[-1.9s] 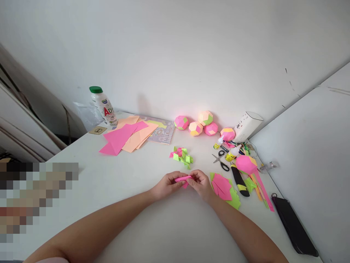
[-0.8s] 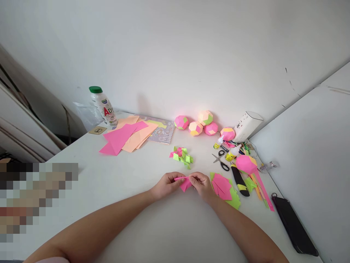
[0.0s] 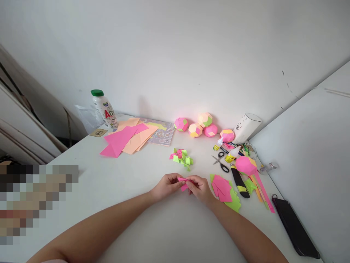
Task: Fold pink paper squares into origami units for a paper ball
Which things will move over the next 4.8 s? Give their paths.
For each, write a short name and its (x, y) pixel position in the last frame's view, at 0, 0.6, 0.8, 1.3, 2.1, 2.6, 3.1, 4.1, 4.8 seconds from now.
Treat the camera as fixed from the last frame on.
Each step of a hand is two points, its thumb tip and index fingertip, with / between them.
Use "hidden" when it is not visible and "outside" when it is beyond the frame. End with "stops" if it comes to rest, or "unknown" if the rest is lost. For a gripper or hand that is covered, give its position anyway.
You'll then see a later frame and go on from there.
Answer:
left hand: (185, 181)/(186, 185) (183, 178)/(183, 182) (183, 177)/(181, 181) (179, 173)/(177, 178) (185, 180)/(185, 181) (184, 180)/(184, 179) (185, 181)/(184, 182) (182, 179)/(179, 181) (185, 183)/(182, 185)

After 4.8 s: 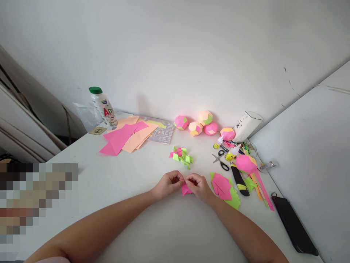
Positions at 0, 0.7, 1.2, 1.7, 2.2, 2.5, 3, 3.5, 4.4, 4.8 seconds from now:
small folded pink paper square: (185, 188) (185, 184) (185, 185) (185, 181) stops
left hand: (185, 181)/(182, 184) (182, 176)/(178, 179) (183, 176)/(179, 179) (181, 171)/(181, 173) (182, 173)/(181, 173) (182, 174)/(178, 172) (184, 181)/(184, 177) (184, 181)/(187, 174) (184, 179)/(186, 185) (185, 180)/(186, 185)
right hand: (186, 182)/(186, 184) (190, 179)/(191, 179) (188, 180)/(191, 183) (190, 177)/(191, 177) (187, 180)/(187, 180) (186, 181)/(186, 173) (186, 180)/(188, 183) (188, 179)/(191, 182) (188, 179)/(187, 176) (188, 179)/(187, 179)

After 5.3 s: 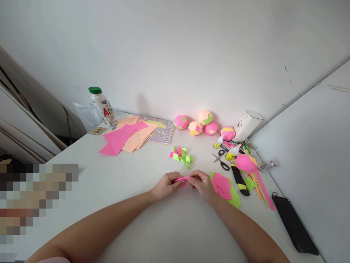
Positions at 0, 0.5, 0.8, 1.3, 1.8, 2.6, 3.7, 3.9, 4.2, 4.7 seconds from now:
left hand: (184, 180)/(184, 186) (185, 180)/(184, 187) (185, 180)/(183, 187) (185, 180)/(185, 184) (185, 180)/(183, 184) (182, 177)/(179, 179) (182, 177)/(179, 180) (184, 179)/(181, 182) (185, 181)/(180, 183) (183, 176)/(182, 176)

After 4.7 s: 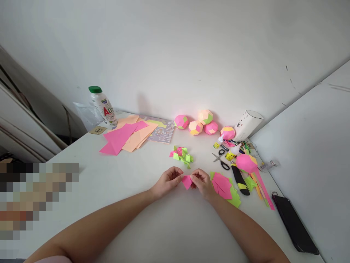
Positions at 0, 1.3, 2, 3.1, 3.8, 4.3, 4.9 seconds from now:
right hand: (191, 176)/(192, 178) (191, 175)/(189, 172) (190, 176)/(187, 175) stops

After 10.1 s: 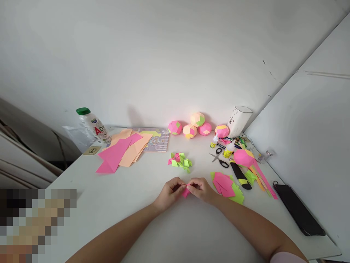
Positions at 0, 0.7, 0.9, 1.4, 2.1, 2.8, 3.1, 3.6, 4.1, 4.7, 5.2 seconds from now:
small folded pink paper square: (186, 191) (184, 180) (184, 181) (185, 184) (185, 187) (185, 187) (184, 187) (185, 188) (185, 189) (184, 185) (185, 185)
left hand: (185, 185)/(185, 189) (181, 178)/(181, 182) (182, 180)/(181, 186) (183, 184)/(182, 173) (184, 185)/(186, 181) (185, 185)/(186, 181) (185, 185)/(186, 182) (186, 185)/(187, 183) (186, 185)/(187, 184) (185, 184)/(186, 186) (185, 185)/(187, 188)
right hand: (188, 187)/(190, 191) (188, 185)/(187, 185) (189, 184)/(188, 186) (189, 183)/(187, 181) (189, 184)/(185, 183) (188, 185)/(184, 183) (188, 185)/(184, 182) (188, 186)/(184, 184) stops

